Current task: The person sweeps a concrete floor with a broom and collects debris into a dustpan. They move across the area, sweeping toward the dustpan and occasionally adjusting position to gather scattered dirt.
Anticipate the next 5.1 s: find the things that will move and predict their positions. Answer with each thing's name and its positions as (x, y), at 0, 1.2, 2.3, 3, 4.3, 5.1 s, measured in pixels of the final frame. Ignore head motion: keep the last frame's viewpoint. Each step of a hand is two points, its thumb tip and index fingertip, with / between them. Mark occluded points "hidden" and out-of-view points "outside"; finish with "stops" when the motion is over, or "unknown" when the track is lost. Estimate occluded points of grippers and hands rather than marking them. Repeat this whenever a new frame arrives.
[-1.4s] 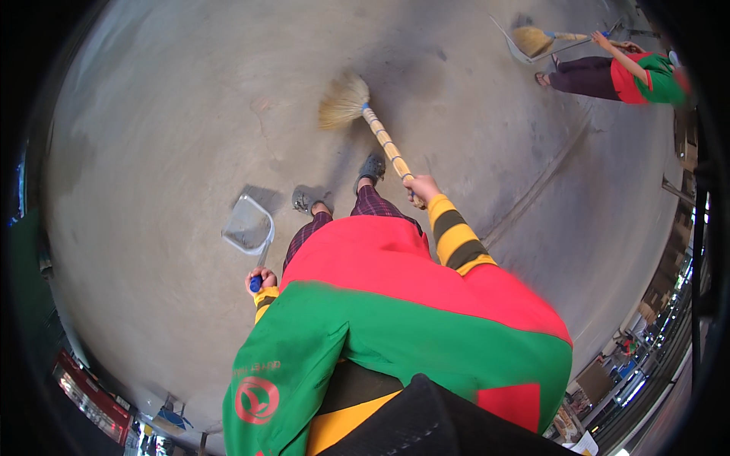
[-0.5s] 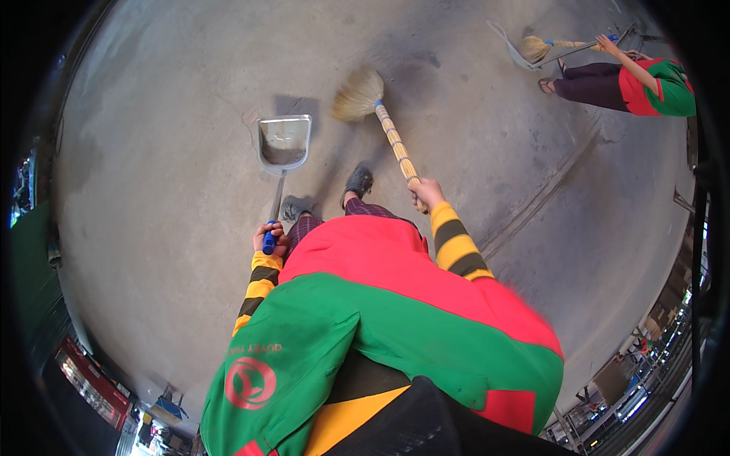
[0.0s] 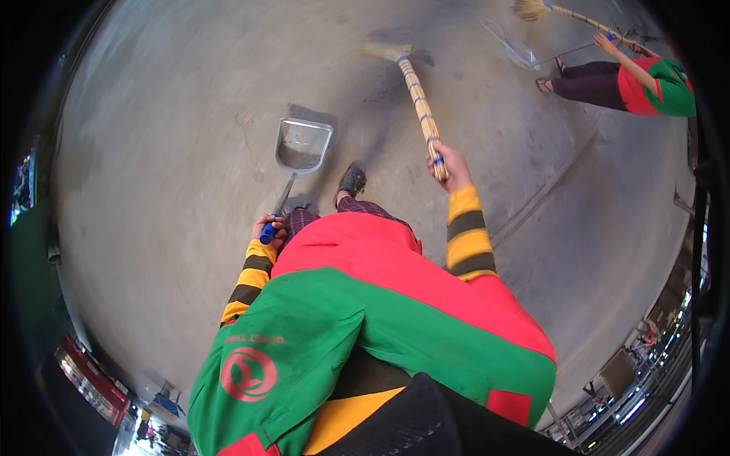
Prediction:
straw broom: (416, 96) outside outside outside outside outside
metal dustpan with long blue-grip handle: (300, 157) (276, 69) outside outside outside outside
left hand: (272, 216)/(272, 218) (321, 99)/(326, 101) (438, 50)/(438, 54) (438, 24)/(442, 27) (433, 7)/(436, 10) (424, 43)/(428, 46)
right hand: (435, 144)/(432, 147) outside outside outside (561, 34)/(548, 19) (605, 36)/(595, 21)

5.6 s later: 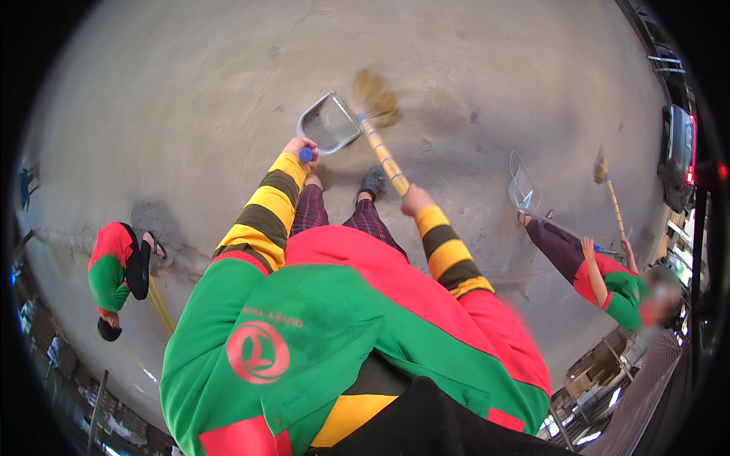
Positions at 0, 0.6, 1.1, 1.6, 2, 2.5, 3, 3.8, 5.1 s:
straw broom: (375, 139) (380, 122) (320, 165) (389, 103) (336, 156) (349, 165) (302, 185) (464, 226) (428, 143)
metal dustpan with long blue-grip handle: (326, 128) (303, 140) (286, 148) (267, 154) (261, 153) (258, 155) (260, 157) (288, 177) (268, 199)
left hand: (312, 145)/(311, 147) (291, 160)/(291, 163) (277, 169)/(277, 171) (247, 183)/(245, 185) (242, 175)/(239, 177) (237, 179)/(235, 181) (238, 185)/(236, 187) (241, 222)/(245, 222) (259, 240)/(263, 241)
right hand: (410, 201)/(414, 193) (386, 203)/(398, 195) (368, 243)/(369, 240) (383, 158)/(385, 162) (349, 226)/(358, 222) (370, 260)/(377, 250) (321, 249)/(327, 243) (435, 280)/(440, 279) (475, 229)/(478, 223)

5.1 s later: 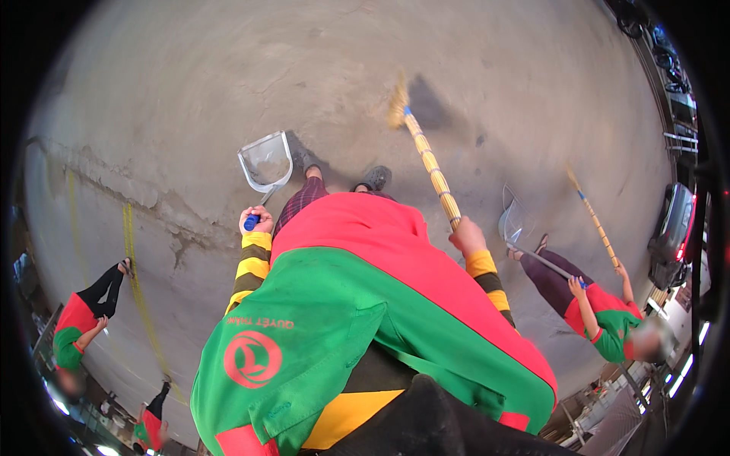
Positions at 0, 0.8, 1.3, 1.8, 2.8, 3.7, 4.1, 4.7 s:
straw broom: (422, 145) (358, 115) (300, 93) (348, 129) (348, 138) (374, 89) (271, 162) (304, 198)
metal dustpan with long blue-grip handle: (266, 171) (246, 150) (247, 143) (247, 145) (260, 136) (244, 143) (223, 148) (201, 185)
left hand: (249, 208)/(252, 209) (232, 186)/(235, 188) (225, 182)/(227, 185) (226, 182)/(228, 185) (228, 184)/(230, 187) (214, 167)/(213, 171) (208, 175)/(206, 178) (192, 204)/(192, 207)
right hand: (455, 233)/(459, 228) (378, 182)/(387, 183) (333, 144)/(340, 143) (365, 184)/(370, 183) (364, 178)/(359, 182) (367, 153)/(374, 149) (294, 248)/(306, 235) (295, 286)/(307, 278)

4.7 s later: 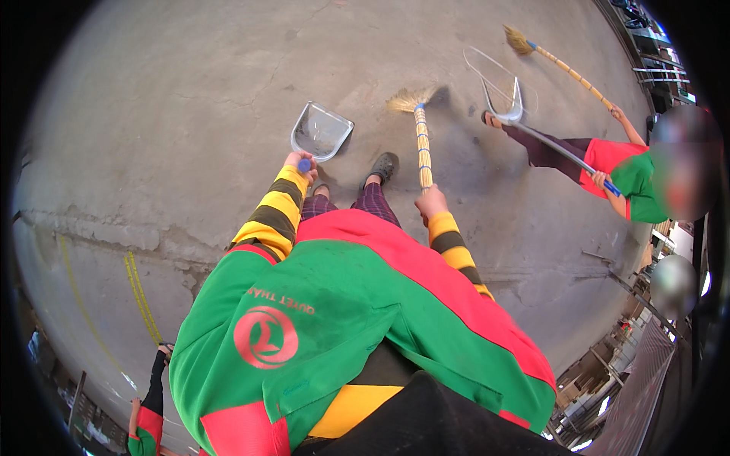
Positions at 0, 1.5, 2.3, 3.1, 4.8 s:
straw broom: (423, 137) (428, 195) hidden hidden outside
metal dustpan with long blue-grip handle: (319, 137) (355, 196) (393, 204) (314, 152) hidden
left hand: (308, 154)/(308, 157) (350, 213)/(351, 218) (406, 236)/(409, 238) (339, 192)/(345, 196) unknown
right hand: (422, 201)/(427, 196) (511, 240)/(507, 242) (491, 111)/(494, 114) (484, 61)/(482, 62) outside

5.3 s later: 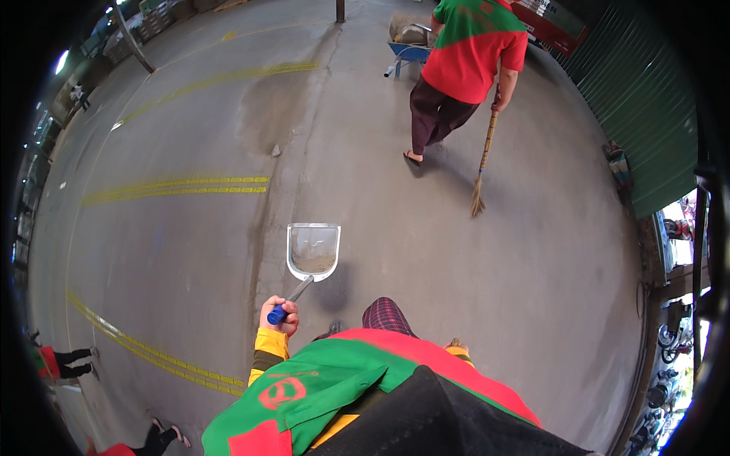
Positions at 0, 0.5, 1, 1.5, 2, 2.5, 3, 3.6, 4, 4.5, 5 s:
straw broom: (456, 343) (436, 240) (408, 142) (387, 118) (368, 98) (352, 81) (353, 95) (337, 60) (332, 30) (318, 30) (293, 53)
metal dustpan with long blue-grip handle: (311, 260) (290, 134) (258, 73) (288, 36) outside outside outside outside outside (313, 30) (283, 49)
left hand: (282, 298)/(282, 303) (270, 176)/(280, 177) (253, 94)/(254, 95) (266, 47)/(271, 50) (300, 9)/(305, 11) outside/(344, 0) (350, 13)/(356, 10) (361, 3)/(366, 2) (369, 4)/(370, 3) (326, 25)/(327, 26) (301, 35)/(298, 37)
right hand: (457, 347)/(454, 342) (453, 237)/(449, 235) (407, 141)/(406, 144) (392, 96)/(393, 103) (426, 41)/(428, 45) (369, 78)/(370, 82) (345, 90)/(344, 94) (345, 57)/(343, 59) (330, 28)/(331, 30) (315, 29)/(319, 31) (292, 53)/(293, 55)

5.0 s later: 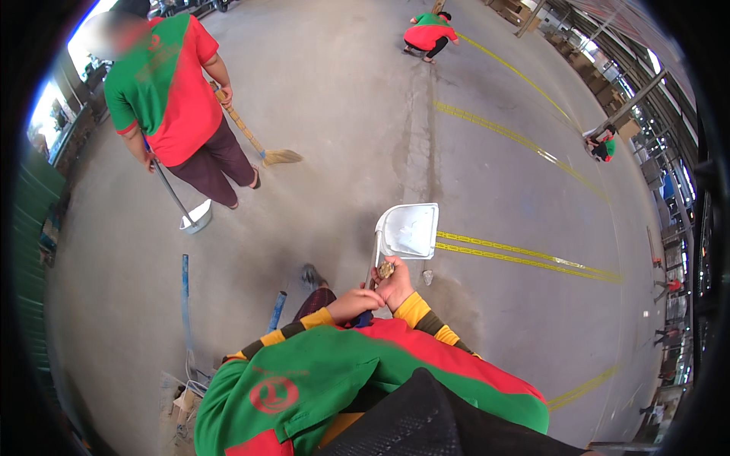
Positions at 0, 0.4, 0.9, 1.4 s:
straw broom: (386, 269) (399, 200) (409, 146) hidden
metal dustpan with long blue-grip handle: (401, 234) (393, 189) (385, 132) (390, 114)
left hand: (376, 307)/(382, 307) (387, 219)/(390, 226) (415, 125)/(415, 129) (400, 3)/(407, 6)
right hand: (386, 256)/(383, 260) (402, 195)/(394, 201) (413, 138)/(404, 142) (421, 109)/(415, 112)

